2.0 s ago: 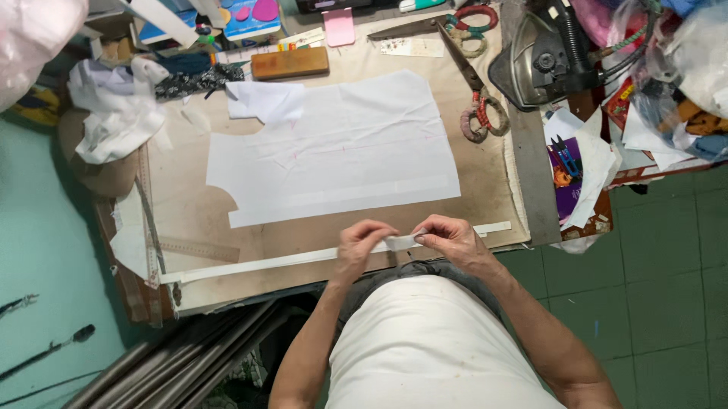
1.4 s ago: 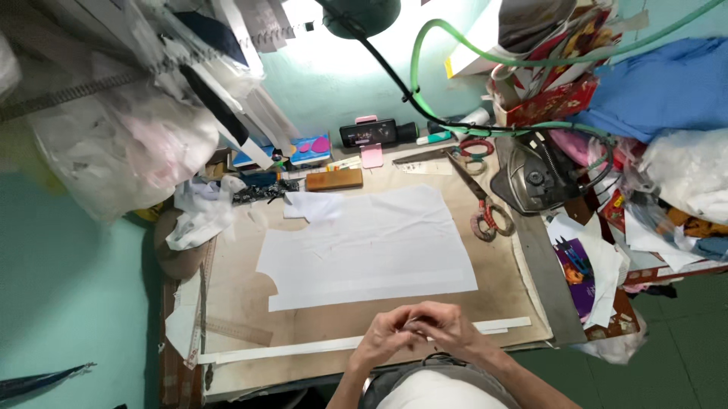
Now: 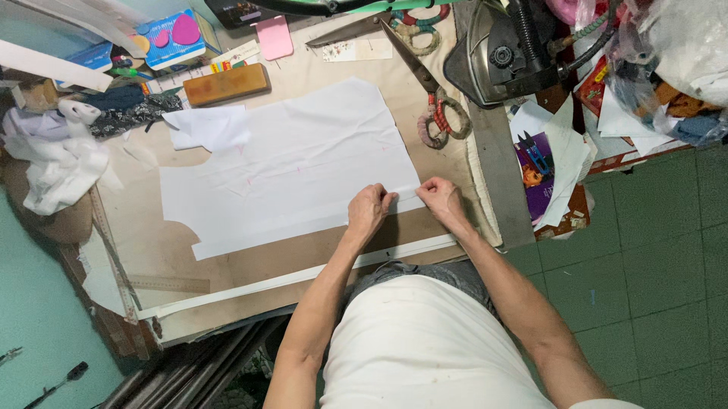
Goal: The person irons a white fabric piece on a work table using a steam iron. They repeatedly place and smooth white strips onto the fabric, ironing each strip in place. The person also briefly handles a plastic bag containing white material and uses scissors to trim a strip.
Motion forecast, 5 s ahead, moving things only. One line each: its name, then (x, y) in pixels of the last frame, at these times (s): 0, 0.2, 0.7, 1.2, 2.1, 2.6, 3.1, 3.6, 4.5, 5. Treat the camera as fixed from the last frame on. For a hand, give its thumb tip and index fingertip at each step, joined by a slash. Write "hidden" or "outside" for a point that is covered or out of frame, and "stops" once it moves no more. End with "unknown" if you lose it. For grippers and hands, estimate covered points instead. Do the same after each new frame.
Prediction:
steam iron: (507, 51) (507, 51) (507, 51) (507, 51) (504, 50) (467, 202) (457, 196) (463, 200) (509, 53) (500, 50)
right hand: (419, 191)/(421, 190) (422, 191)/(423, 192) (420, 191)/(423, 195) (426, 187)/(429, 187) (498, 31)/(516, 15) (464, 212)/(468, 193) (455, 213)/(458, 196) (464, 219)/(463, 203) (496, 31)/(527, 1) (426, 120)/(443, 108)

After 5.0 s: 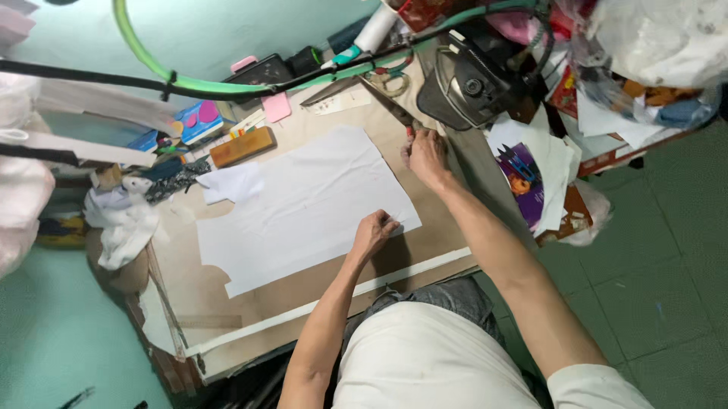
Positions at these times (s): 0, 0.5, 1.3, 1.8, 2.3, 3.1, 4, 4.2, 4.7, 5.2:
steam iron: (478, 82) (478, 82) (478, 82) (478, 82) (478, 82) (478, 82) (478, 82) (478, 82) (468, 84) (455, 139)
large scissors with red cloth-wrapped handles: (409, 123) (461, 249) (430, 268) (426, 265) (413, 226) (355, 114) stops
short translucent white strip: (397, 225) (396, 224) (393, 223) (392, 222) (356, 246) (220, 335) (153, 179) stops
left hand: (399, 224)/(389, 222) (394, 222)/(390, 215) (390, 222)/(385, 213) (389, 225)/(386, 215) (355, 238)/(353, 229) (224, 328)/(220, 325) (149, 186)/(147, 174) (160, 231)/(153, 222) (257, 358)/(254, 352) (290, 296)/(285, 287)
right hand: (409, 152)/(423, 139) (471, 257)/(470, 279) (432, 291)/(440, 304) (424, 293)/(436, 301) (424, 245)/(426, 246) (378, 126)/(379, 115) (446, 265)/(452, 261) (450, 226)/(458, 217) (468, 88)/(486, 63) (428, 147)/(442, 136)

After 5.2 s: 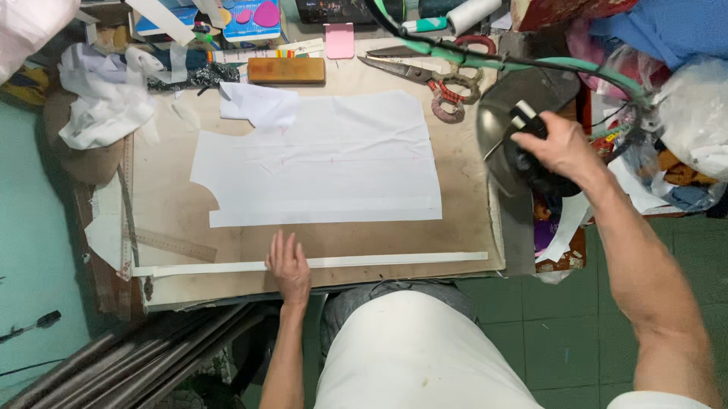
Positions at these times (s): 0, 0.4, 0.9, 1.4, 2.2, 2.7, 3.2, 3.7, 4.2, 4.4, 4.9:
steam iron: (526, 145) (452, 207) (389, 206) (434, 208) (446, 209) (355, 210) (406, 209) (400, 208) (302, 211) (342, 210) (303, 211)
left hand: (298, 247)/(294, 236) (321, 220)/(310, 205) (257, 222)/(241, 212) (262, 222)/(241, 213) (239, 258)/(224, 256) (234, 259)/(220, 257) (234, 259)/(219, 259) (229, 261)/(215, 260) (224, 265)/(211, 263) (214, 274)/(202, 268) (196, 280)/(185, 272)
right hand: (515, 142)/(528, 137) (454, 219)/(456, 203) (381, 220)/(385, 203) (432, 222)/(437, 206) (445, 220)/(444, 203) (340, 224)/(348, 210) (397, 224)/(403, 209) (386, 221)/(393, 207) (280, 225)/(286, 210) (324, 225)/(334, 210) (277, 225)/(290, 210)

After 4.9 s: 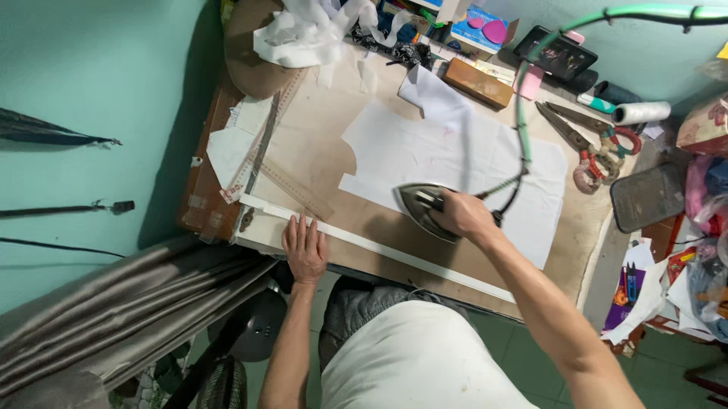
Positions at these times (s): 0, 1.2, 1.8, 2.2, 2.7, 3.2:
steam iron: (438, 211) (364, 187) (373, 190) (452, 225) (429, 212) (359, 185)
right hand: (431, 216)/(444, 208) (354, 182)/(366, 182) (366, 191)/(373, 190) (446, 231)/(458, 226) (423, 216)/(435, 211) (356, 174)/(359, 180)

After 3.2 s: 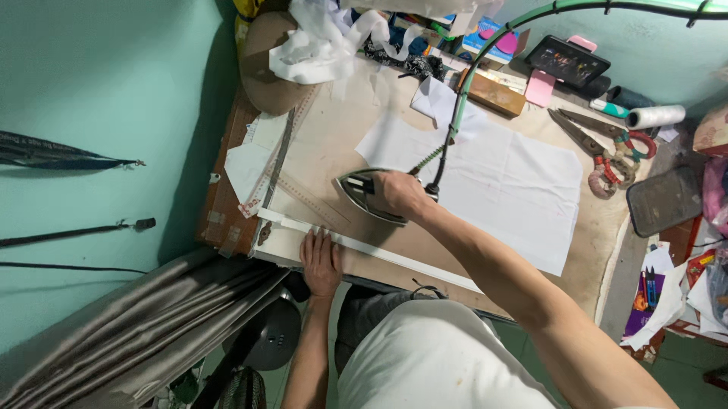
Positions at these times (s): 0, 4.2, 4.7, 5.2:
steam iron: (379, 195) outside (715, 231) (688, 206)
right hand: (376, 184)/(378, 190) (565, 272)/(568, 264) unknown

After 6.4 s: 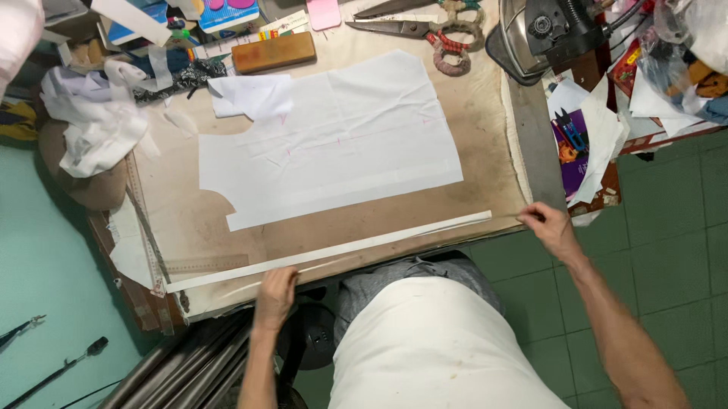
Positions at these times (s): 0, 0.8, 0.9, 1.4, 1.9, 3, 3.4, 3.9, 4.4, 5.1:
long white strip: (353, 260) (330, 195) (328, 194) (318, 197) (317, 195) (327, 184) (329, 182) (332, 181) (330, 184) (329, 187)
left hand: (298, 276)/(300, 273) (235, 218)/(230, 222) (234, 219)/(229, 222) (229, 221)/(226, 225) (226, 219)/(224, 223) (428, 183)/(438, 175) (429, 183)/(439, 175) (441, 186)/(440, 175) (431, 175)/(433, 175) (430, 175)/(437, 173)
right hand: (520, 218)/(520, 212) (467, 167)/(472, 169) (467, 167)/(472, 168) (466, 167)/(473, 168) (468, 169)/(474, 171) (465, 168)/(470, 170) (470, 164)/(474, 166) (469, 185)/(464, 176) (458, 177)/(462, 166) (542, 8)/outside

